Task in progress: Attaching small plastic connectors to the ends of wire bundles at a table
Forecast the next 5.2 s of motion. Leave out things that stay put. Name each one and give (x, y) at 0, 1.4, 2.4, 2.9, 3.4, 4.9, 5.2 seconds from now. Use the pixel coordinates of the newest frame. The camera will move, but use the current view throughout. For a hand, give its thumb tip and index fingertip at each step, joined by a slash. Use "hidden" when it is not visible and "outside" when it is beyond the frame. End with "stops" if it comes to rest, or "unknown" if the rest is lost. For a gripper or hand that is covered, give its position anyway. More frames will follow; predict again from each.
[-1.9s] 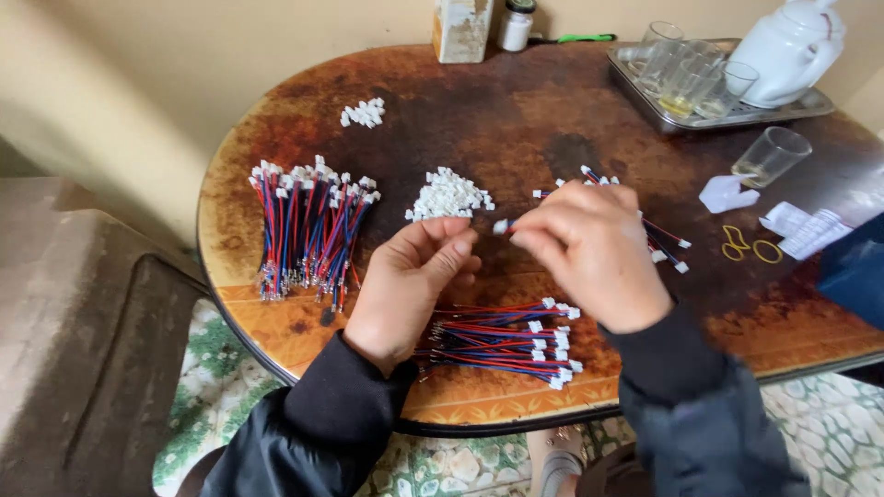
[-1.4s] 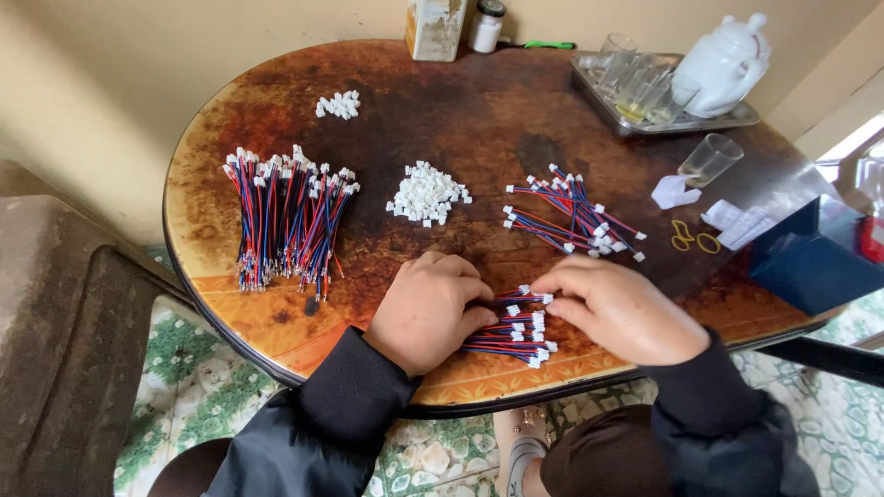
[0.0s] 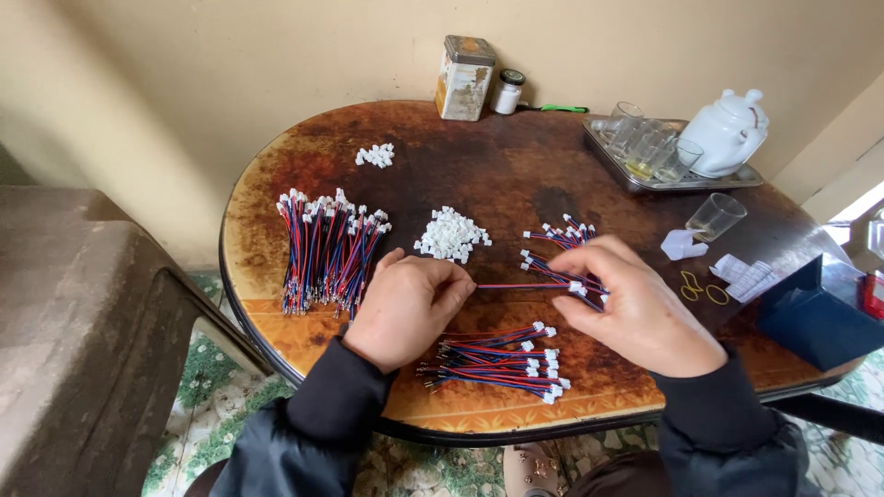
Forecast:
red and blue wire pair with white connector: (522, 286) (479, 260) (472, 258) (472, 258) (482, 263) (505, 268) (493, 272)
left hand: (468, 287)/(470, 291) (461, 253)/(467, 260) (453, 252)/(461, 261) (456, 253)/(463, 259) (470, 257)/(472, 262) (468, 267)/(479, 264) (459, 268)/(471, 264)
right hand: (565, 299)/(553, 262) (492, 259)/(480, 264) (484, 258)/(478, 262) (483, 255)/(474, 262) (490, 260)/(481, 263) (515, 268)/(519, 282) (504, 273)/(506, 287)

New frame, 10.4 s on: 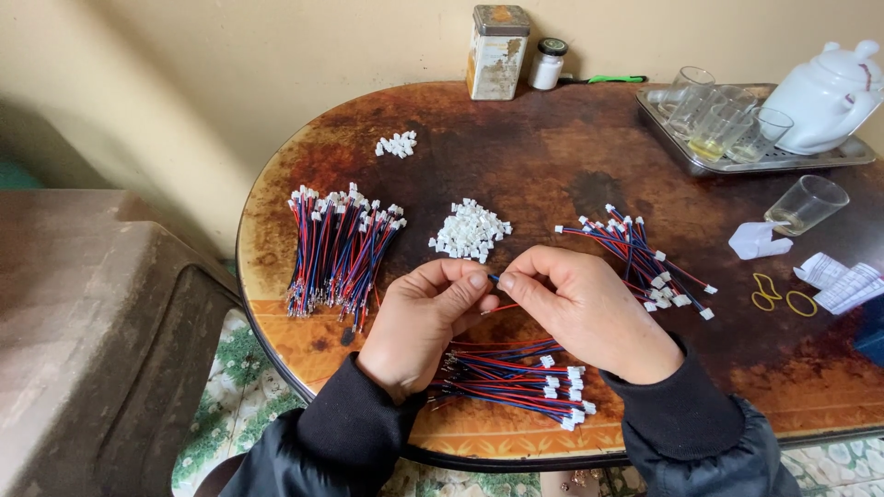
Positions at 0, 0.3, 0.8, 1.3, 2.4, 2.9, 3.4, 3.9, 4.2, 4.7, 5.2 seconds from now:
red and blue wire pair with white connector: (495, 279) (490, 280) (491, 275) (495, 281) (504, 307) (499, 304) (497, 286) (504, 281) (500, 281) (500, 280) (492, 286)
small white plastic connector: hidden hidden (479, 272) (483, 278) (494, 291) (490, 287) stops
left hand: (485, 271)/(488, 276) (484, 271)/(487, 276) (464, 265)/(476, 267) (472, 278)/(485, 267) (487, 288)/(486, 267) (480, 285)/(481, 262) stops
right hand: (504, 272)/(500, 291) (497, 280)/(492, 285) (505, 270)/(504, 285) (507, 273)/(507, 289) (508, 286)/(509, 297) (504, 286)/(503, 295) (506, 301)/(507, 306) (518, 284)/(527, 297) (518, 286)/(524, 300) (517, 282)/(524, 298) (497, 285)/(508, 294)

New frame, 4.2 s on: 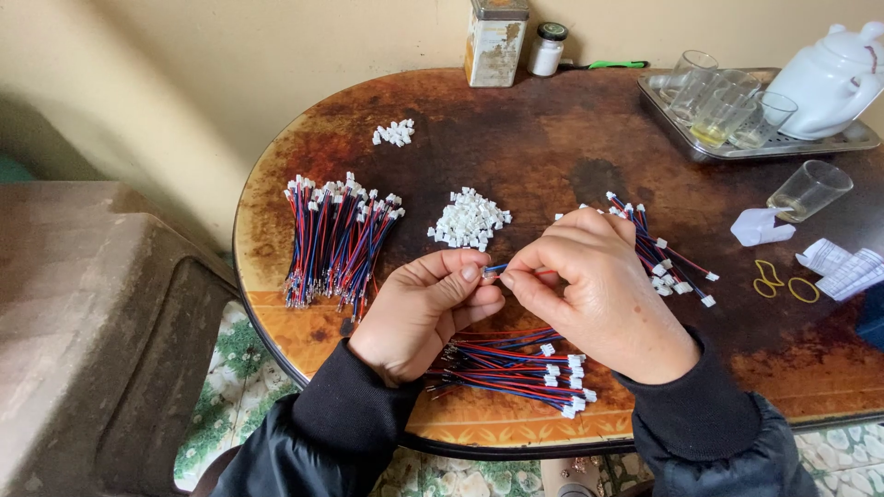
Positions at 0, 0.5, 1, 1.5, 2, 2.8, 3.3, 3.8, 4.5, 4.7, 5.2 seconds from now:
red and blue wire pair with white connector: (499, 269) (499, 268) (490, 274) (578, 236) hidden hidden hidden hidden hidden hidden hidden
small white plastic connector: (482, 271) (482, 271) (483, 274) (570, 228) hidden hidden hidden hidden hidden hidden hidden
red and blue wire pair with white connector: hidden hidden hidden (512, 336) (530, 338) (550, 299) (540, 299) (499, 292) (499, 286) (492, 274) (482, 288)
left hand: (472, 274)/(481, 261) (473, 276)/(482, 263) (475, 276)/(485, 266) (491, 269)/(492, 250) (511, 336)/(508, 326) (534, 320)/(524, 263) (507, 293)/(513, 307) (485, 287)/(489, 293) (489, 275)/(491, 279) (479, 265)/(487, 277) (474, 273)/(480, 282)
right hand: (516, 274)/(523, 288) (515, 270)/(523, 286) (495, 274)/(506, 282) (587, 241)/(590, 239) (566, 335)/(563, 323) (600, 300)/(590, 285) (591, 301)/(587, 284) (517, 285)/(511, 272) (521, 278)/(512, 288) (518, 273)/(509, 281) (498, 288)/(493, 290)

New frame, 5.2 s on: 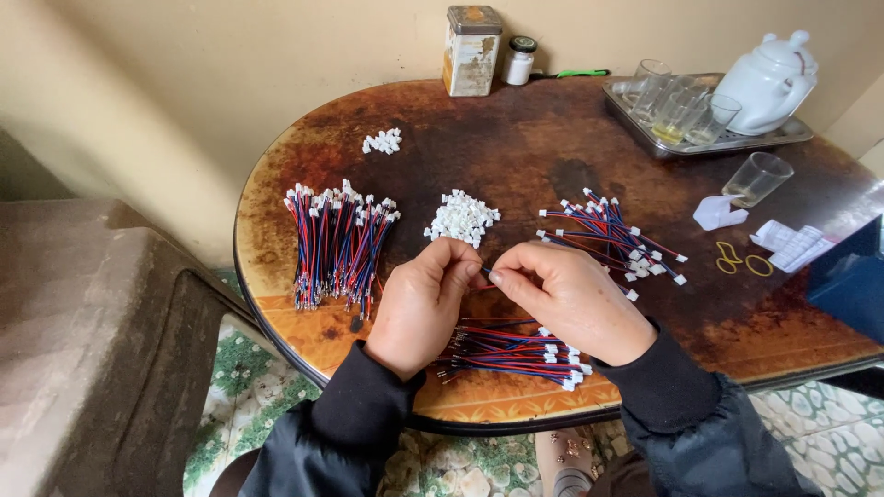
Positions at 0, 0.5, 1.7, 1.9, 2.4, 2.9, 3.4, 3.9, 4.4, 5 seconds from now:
red and blue wire pair with white connector: (486, 272) (545, 229) (501, 266) (498, 270) (489, 272) stops
small white plastic connector: hidden (458, 248) (469, 266) (478, 270) (473, 270) (469, 269) (474, 272) hidden hidden hidden
left hand: (475, 262)/(481, 270) (453, 245)/(457, 239) (481, 277)/(478, 261) (477, 275)/(480, 264) (480, 269)/(482, 270) (465, 270)/(469, 259) (471, 276)/(474, 268) (478, 276)/(480, 279) (469, 270)/(474, 274) (474, 277)/(477, 280)
right hand: (498, 273)/(493, 276) (551, 230)/(546, 232) (512, 264)/(506, 274) (507, 269)/(505, 280) (499, 269)/(496, 277) (501, 274)/(501, 281) (502, 272)/(505, 278) (498, 274)/(498, 283) (499, 269)/(501, 281) (499, 278)/(497, 285)

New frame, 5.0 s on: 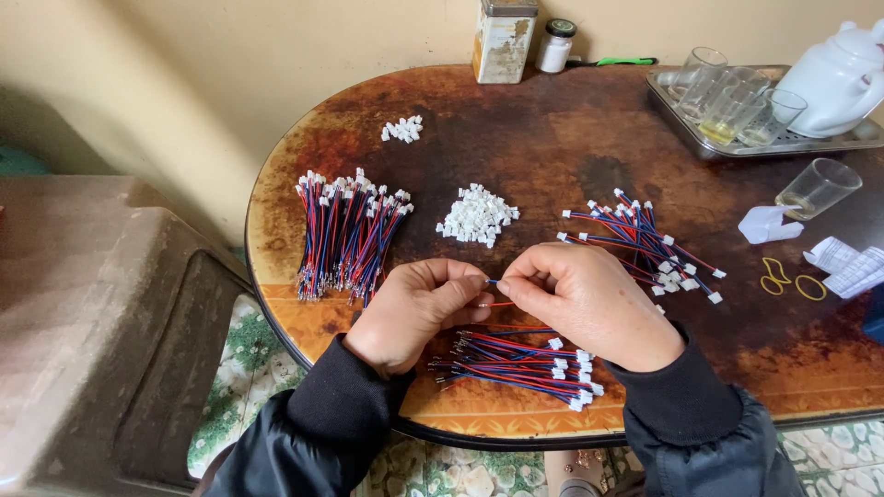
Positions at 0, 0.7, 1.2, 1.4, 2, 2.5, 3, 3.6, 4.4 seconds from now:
left hand: (484, 281)/(487, 284) (475, 272)/(482, 281) (470, 271)/(481, 267) (471, 273)/(480, 264) (477, 276)/(480, 268) (479, 276)/(479, 269) (481, 282)/(481, 274) (470, 277)/(469, 264) (472, 281)/(472, 265)
right hand: (509, 285)/(507, 292) (504, 279)/(496, 283) (509, 277)/(504, 281) (508, 285)/(506, 290) (509, 279)/(508, 290) (502, 280)/(504, 293) (500, 283)/(500, 293) (497, 303)/(500, 307) (511, 283)/(516, 289)

